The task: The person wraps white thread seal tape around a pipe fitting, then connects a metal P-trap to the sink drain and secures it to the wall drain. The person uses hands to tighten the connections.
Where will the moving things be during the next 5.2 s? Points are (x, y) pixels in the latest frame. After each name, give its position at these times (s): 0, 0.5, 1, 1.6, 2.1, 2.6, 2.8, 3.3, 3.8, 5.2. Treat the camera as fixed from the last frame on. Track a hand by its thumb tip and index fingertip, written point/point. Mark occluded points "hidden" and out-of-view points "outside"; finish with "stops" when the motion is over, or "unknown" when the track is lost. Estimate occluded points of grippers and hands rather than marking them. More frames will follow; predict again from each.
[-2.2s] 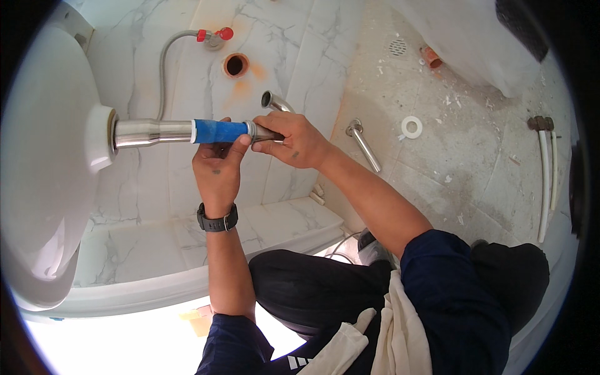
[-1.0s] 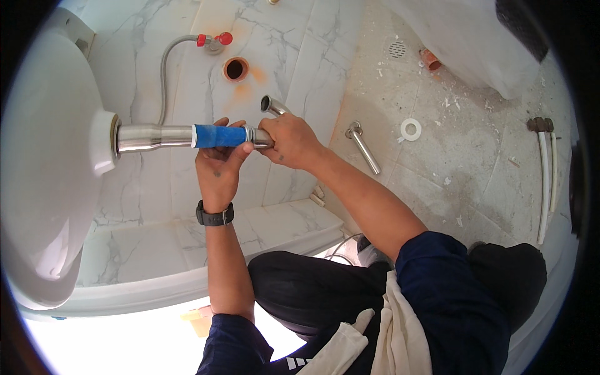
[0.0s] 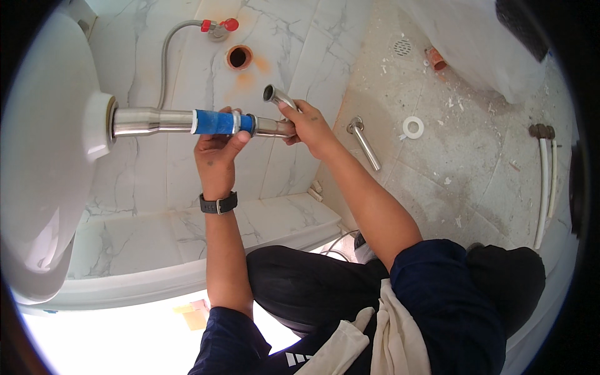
chrome U-shaped P-trap: (290, 122) (287, 120) (273, 120) (274, 115) (274, 118) (274, 123) (272, 121) (270, 120) (292, 119) (294, 126)
chrome slip nut ring: (236, 122) (239, 122) (253, 119) (262, 117) (261, 118) stops
left hand: (247, 133)/(227, 109) (243, 133)/(226, 109) (248, 133)/(236, 110) (252, 132)/(244, 115) (256, 132)/(239, 104) (251, 138)/(246, 116) (250, 134)/(251, 123) (244, 138)/(249, 128) (314, 143)/(300, 117) (317, 122)/(316, 122)
right hand: (280, 103)/(283, 109) (285, 102)/(294, 79) (261, 141)/(255, 107) (253, 136)/(255, 109) (253, 135)/(260, 110) (261, 141)/(254, 105) (248, 137)/(247, 112) (252, 134)/(246, 116) (246, 137)/(228, 119) (251, 141)/(239, 126)

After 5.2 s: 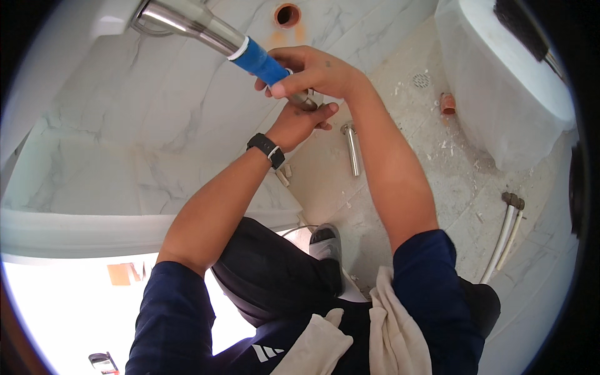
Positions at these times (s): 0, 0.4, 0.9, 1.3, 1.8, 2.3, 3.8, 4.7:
chrome U-shaped P-trap: (307, 100) (308, 101) (305, 61) (305, 98) (306, 96) (301, 84) (320, 65) (322, 67)
chrome slip nut ring: (287, 81) (288, 76) (283, 84) (288, 78) (283, 80) (290, 79) (291, 70) (292, 67)
left hand: (334, 106)/(328, 106) (334, 101)/(331, 101) (329, 110)/(328, 95) (330, 106)/(327, 101) (333, 102)/(323, 103) (331, 103)/(326, 88) (349, 80)/(340, 82) (349, 83)/(338, 88)
right hand: (274, 96)/(260, 76) (267, 105)/(272, 92) (259, 79)/(286, 75) (280, 85)/(267, 61) (285, 89)/(271, 81) (268, 90)/(281, 70) (293, 71)/(283, 62) (288, 56)/(288, 48)

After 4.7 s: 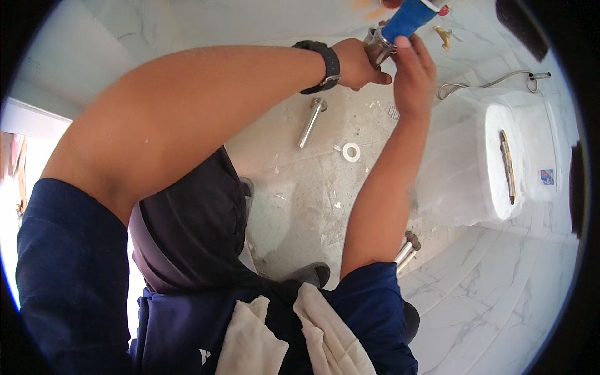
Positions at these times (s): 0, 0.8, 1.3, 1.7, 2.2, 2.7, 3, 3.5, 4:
chrome U-shaped P-trap: (376, 53) (373, 52) (368, 51) (370, 52) (373, 54) (366, 60) (367, 62) (374, 55) (362, 59)
left hand: (387, 84)/(367, 76) (378, 88)/(368, 72) (377, 83)/(370, 67) (371, 82)/(377, 68) (376, 84)/(380, 66) (379, 86)/(364, 70) (381, 82)/(366, 72) (368, 80)/(374, 64) (376, 82)/(361, 65)
right hand: (399, 33)/(391, 25) (399, 44)/(378, 25) (369, 35)/(385, 36) (365, 25)/(396, 43) (359, 35)/(390, 41) (387, 46)/(374, 21) (375, 41)/(378, 33) (365, 31)/(391, 43) (395, 44)/(385, 21)

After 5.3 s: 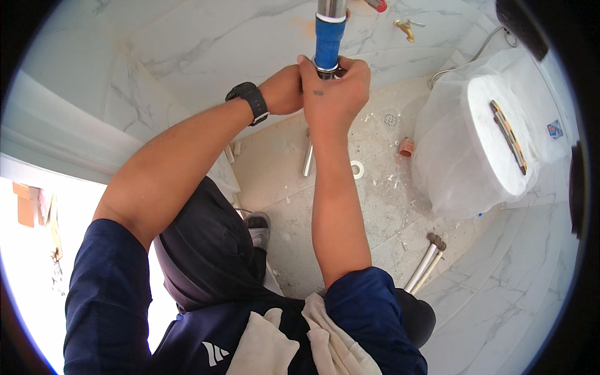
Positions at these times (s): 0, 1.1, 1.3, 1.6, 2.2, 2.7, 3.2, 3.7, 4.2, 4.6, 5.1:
chrome U-shaped P-trap: (326, 77) (319, 85) (324, 80) (314, 81) (316, 81) (322, 78) (321, 79) (312, 76) (327, 81) (310, 74) (333, 64)
chrome slip nut ring: (326, 71) (319, 69) (319, 70) (318, 69) (317, 71) (321, 69) (321, 69) (315, 71) (323, 69) (315, 66) (314, 68)
left hand: (318, 94)/(320, 86) (304, 56)/(325, 69) (302, 54)/(323, 67) (294, 52)/(314, 64) (299, 57)/(316, 65) (300, 54)/(322, 64) (297, 55)/(317, 61) (288, 54)/(304, 61) (297, 52)/(319, 60) (287, 47)/(310, 56) (300, 38)/(316, 57)
right hand: (304, 63)/(336, 62) (321, 71)/(310, 55) (311, 76)/(317, 56) (304, 70)/(326, 56) (300, 68)/(331, 60) (317, 73)/(321, 52) (306, 74)/(318, 58) (296, 66)/(330, 58) (314, 79)/(324, 62) (303, 76)/(310, 50) (300, 67)/(332, 57)

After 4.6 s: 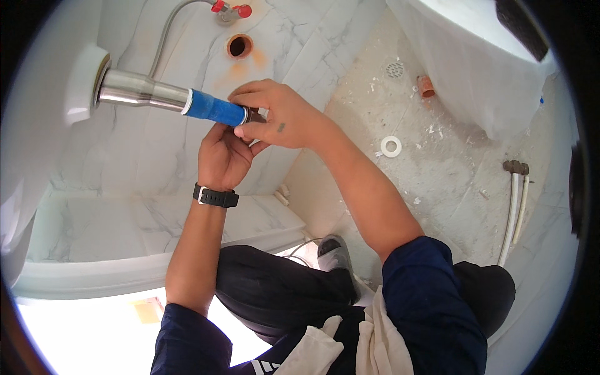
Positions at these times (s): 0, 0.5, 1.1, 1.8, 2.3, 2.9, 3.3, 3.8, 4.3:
chrome U-shaped P-trap: (258, 117) (265, 94) (268, 113) (259, 116) (257, 120) (267, 118) (267, 112) (260, 119) (274, 115)
left hand: (222, 117)/(243, 105) (223, 102)/(244, 105) (232, 113)/(249, 105) (224, 120)/(243, 106) (229, 111)/(239, 109) (226, 119)/(236, 109) (228, 116)/(243, 105) (233, 109)/(244, 104) (228, 115)/(250, 104)
right hand: (243, 134)/(231, 108) (237, 127)/(246, 101) (247, 129)/(248, 103) (245, 131)/(240, 114) (238, 130)/(247, 102) (242, 129)/(254, 105) (251, 126)/(240, 114) (237, 128)/(249, 103) (253, 109)/(238, 94)

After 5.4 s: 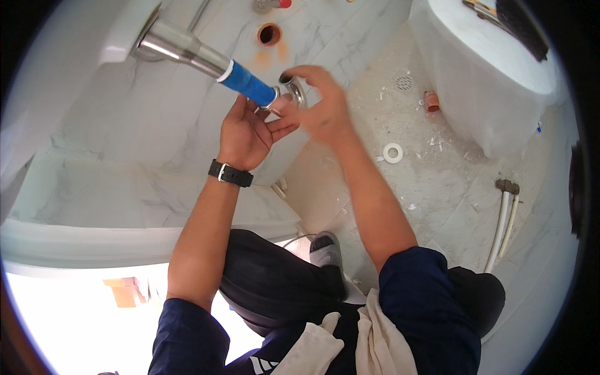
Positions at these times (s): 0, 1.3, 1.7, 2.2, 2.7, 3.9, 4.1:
chrome outlet pipe with flange: hidden (351, 148) (313, 157) (313, 163) (315, 166) (309, 149) (316, 139)
left hand: (248, 96)/(275, 91) (288, 148)/(285, 135) (298, 144)/(290, 125) (300, 143)/(294, 126) (288, 133)/(295, 127) (299, 144)/(302, 148) (305, 143)/(306, 140)
right hand: (285, 98)/(297, 77) (351, 142)/(351, 142) (311, 146)/(306, 145) (308, 151)/(303, 153) (309, 154)/(306, 158) (307, 157)/(302, 141) (321, 142)/(326, 130)

